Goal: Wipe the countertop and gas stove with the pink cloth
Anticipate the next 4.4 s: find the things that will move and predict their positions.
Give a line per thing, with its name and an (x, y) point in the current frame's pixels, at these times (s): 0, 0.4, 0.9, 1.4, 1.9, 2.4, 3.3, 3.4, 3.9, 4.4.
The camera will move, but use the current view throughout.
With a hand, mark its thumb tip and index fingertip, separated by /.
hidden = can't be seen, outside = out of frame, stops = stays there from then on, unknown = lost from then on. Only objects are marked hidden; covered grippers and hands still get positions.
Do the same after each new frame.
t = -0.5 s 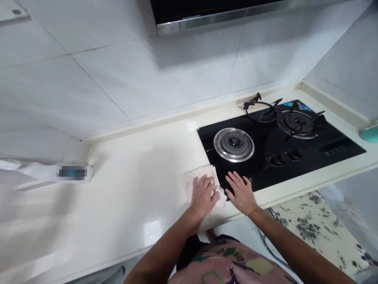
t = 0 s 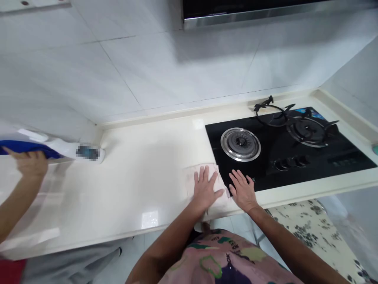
pink cloth: (206, 186) (207, 187) (142, 210) (167, 206) (153, 214) (161, 207) (193, 188) (191, 181) (195, 173) (166, 214)
left hand: (222, 191)/(215, 172) (225, 196)/(219, 177) (153, 205)/(143, 195) (184, 205)/(170, 192) (165, 212)/(154, 200) (178, 208)/(165, 194) (192, 182)/(194, 176) (184, 177)/(184, 172) (214, 178)/(207, 164) (176, 215)/(173, 202)

